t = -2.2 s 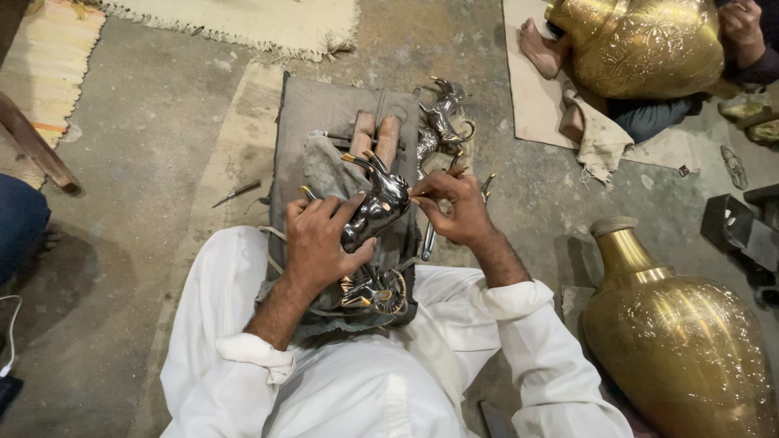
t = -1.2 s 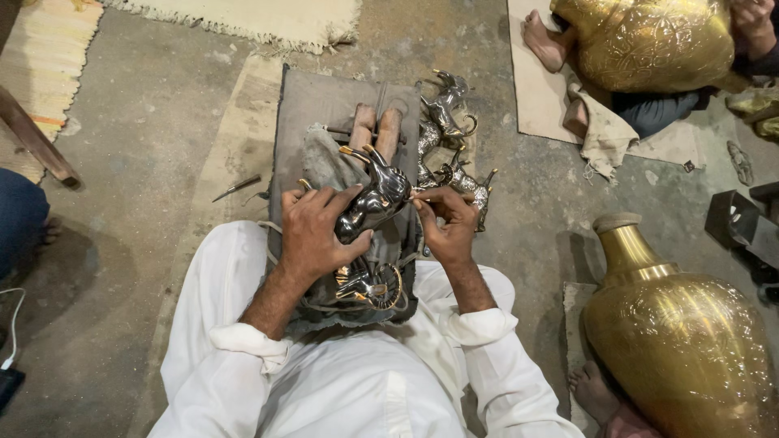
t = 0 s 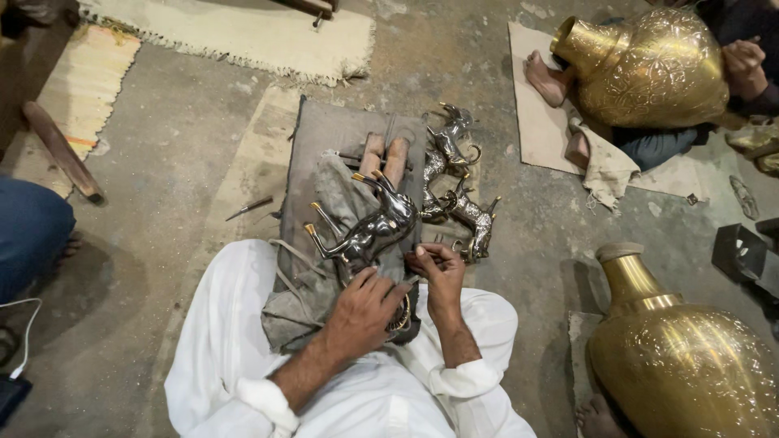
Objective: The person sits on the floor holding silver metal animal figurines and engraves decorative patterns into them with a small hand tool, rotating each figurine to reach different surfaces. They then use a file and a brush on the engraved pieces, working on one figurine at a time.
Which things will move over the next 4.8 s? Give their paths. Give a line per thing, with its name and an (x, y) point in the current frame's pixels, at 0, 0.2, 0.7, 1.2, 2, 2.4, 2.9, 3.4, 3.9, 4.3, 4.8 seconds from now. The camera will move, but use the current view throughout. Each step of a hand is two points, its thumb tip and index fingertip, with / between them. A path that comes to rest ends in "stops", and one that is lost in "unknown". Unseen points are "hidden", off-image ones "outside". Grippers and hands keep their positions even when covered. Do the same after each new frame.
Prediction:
dark metal ram figurine with gold horns: (369, 241) (361, 228) (343, 230) (351, 238) (364, 259) stops
small engraving hand tool: (432, 254) (435, 253) (445, 236) (432, 272) (437, 296) (440, 280) (430, 266) (430, 259) (431, 258) (433, 265) (437, 280)
left hand: (390, 320)/(408, 283) (378, 279)/(381, 265) (273, 193)/(307, 187) (317, 149)/(344, 174) (361, 232)/(362, 225) (362, 248)/(341, 222) (365, 248)/(344, 227) stops
right hand: (420, 248)/(418, 246) (422, 249)/(421, 246) (434, 250)/(448, 230) (416, 278)/(424, 263) (418, 304)/(425, 290) (423, 280)/(428, 270) (409, 268)/(413, 261) (404, 260)/(410, 255) (404, 260)/(410, 253) (410, 268)/(414, 264) (411, 282)/(412, 275)

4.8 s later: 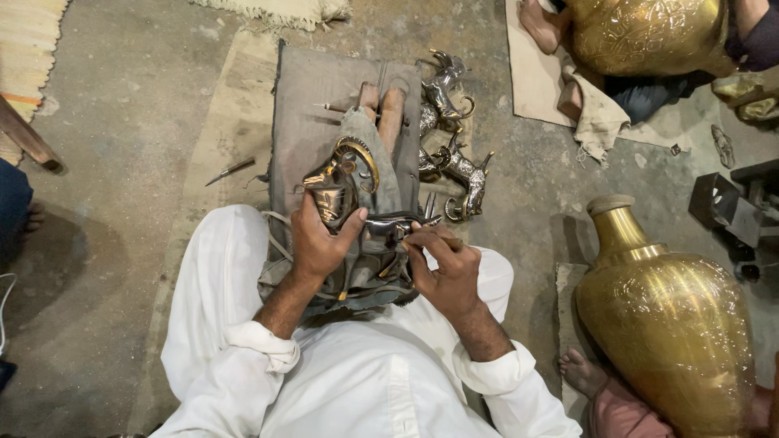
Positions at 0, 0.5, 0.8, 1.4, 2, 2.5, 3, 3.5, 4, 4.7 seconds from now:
small engraving hand tool: (436, 241) (435, 246) (436, 232) (429, 216) (431, 229) (434, 240) (435, 247) (431, 212) (425, 212) (426, 220)
right hand: (409, 244)/(410, 237) (408, 251)/(409, 243) (412, 239)/(414, 232) (403, 218)/(408, 213) (406, 233)/(410, 227) (406, 244)/(409, 238) (408, 251)/(410, 245) (413, 217)/(413, 210) (408, 216)/(407, 209) (414, 227)/(413, 220)

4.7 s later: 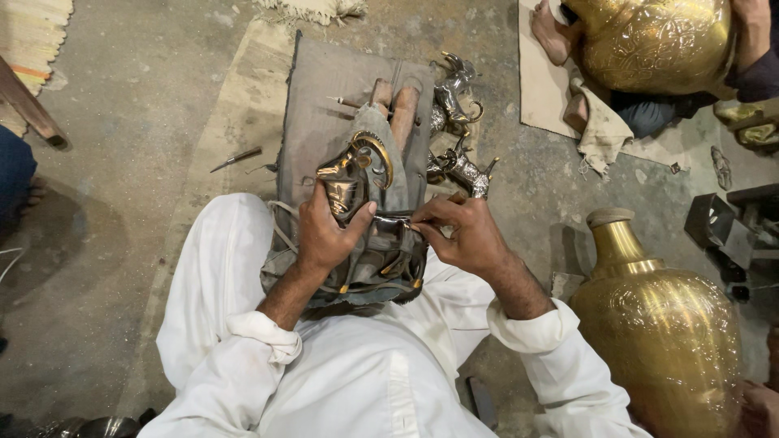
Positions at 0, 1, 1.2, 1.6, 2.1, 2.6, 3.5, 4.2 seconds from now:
small engraving hand tool: (430, 220) (446, 221) (446, 220) (445, 226) (445, 235) (443, 240) (438, 243) (441, 213)
right hand: (417, 226)/(417, 220) (423, 225)/(425, 216) (422, 224)/(424, 217) (422, 230)/(425, 225) (422, 236)/(425, 231) (424, 243)/(421, 235) (412, 246)/(415, 239) (420, 219)/(422, 214)

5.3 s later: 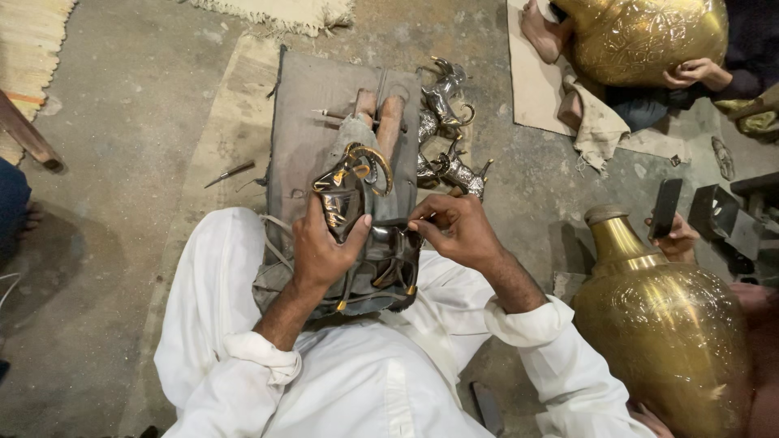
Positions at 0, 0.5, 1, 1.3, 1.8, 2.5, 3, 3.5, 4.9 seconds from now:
small engraving hand tool: (428, 219) (428, 218) (432, 220) (436, 222) (438, 227) (438, 237) (402, 227) (404, 224) (403, 233)
left hand: (367, 218)/(343, 196) (362, 206)/(335, 193) (361, 202)/(336, 189) (361, 202)/(337, 188) (361, 202)/(337, 189) (361, 202)/(338, 190) (349, 199)/(333, 192) stops
right hand: (411, 224)/(413, 221) (414, 221)/(416, 219) (415, 224)/(415, 219) (417, 225)/(417, 222) (419, 230)/(418, 226) (418, 246)/(418, 236) (380, 231)/(385, 220) (379, 225)/(385, 217) (379, 237)/(383, 229)

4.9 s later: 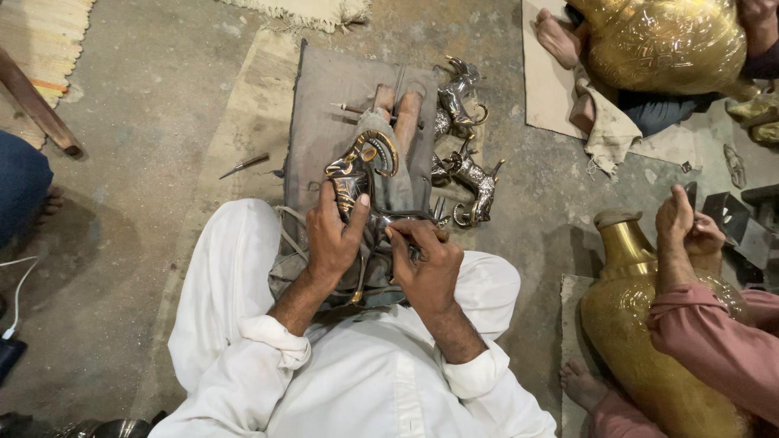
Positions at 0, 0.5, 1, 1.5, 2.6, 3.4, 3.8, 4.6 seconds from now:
small engraving hand tool: (415, 229) (416, 238) (408, 251) (420, 232) (418, 219) (421, 223) (420, 228) (419, 240)
right hand: (391, 232)/(395, 224) (391, 238)/(394, 230) (385, 254)/(386, 246) (394, 233)/(398, 226) (391, 217)/(398, 212) (394, 224)/(398, 217) (394, 229)/(397, 221) (396, 245)/(397, 237)

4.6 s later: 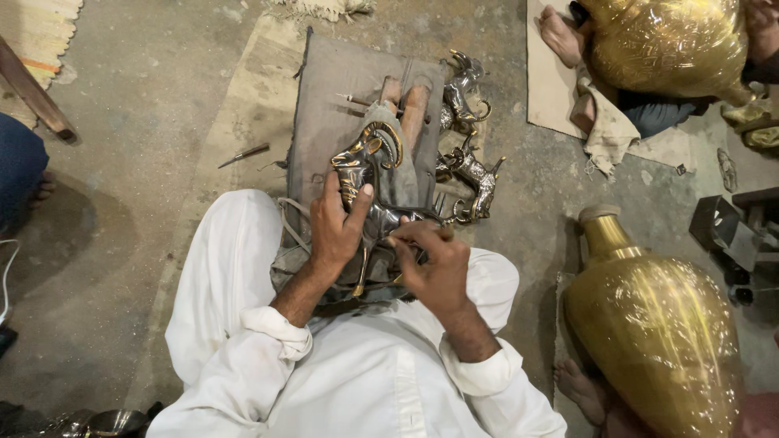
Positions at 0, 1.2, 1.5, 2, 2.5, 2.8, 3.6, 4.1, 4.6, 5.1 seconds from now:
dark metal ram figurine with gold horns: (372, 212) (366, 211) (380, 202) (380, 191) stops
small engraving hand tool: (421, 236) (433, 210) (435, 194) (427, 163) (441, 187) (433, 190) (430, 185) (429, 188) (427, 192) (427, 196)
left hand: (369, 187)/(353, 181) (350, 239)/(337, 197) (333, 271)/(336, 276) (365, 255)/(347, 258) (386, 271)/(356, 240) (397, 272)/(365, 240) stops
right hand: (398, 241)/(399, 233) (413, 224)/(410, 209) (425, 210)/(413, 195) (426, 175)/(406, 156) (424, 189)/(427, 174) (417, 189)/(423, 177) (414, 179)/(418, 172) (412, 185)/(415, 180) (411, 190)/(412, 182) (411, 198)/(413, 190)

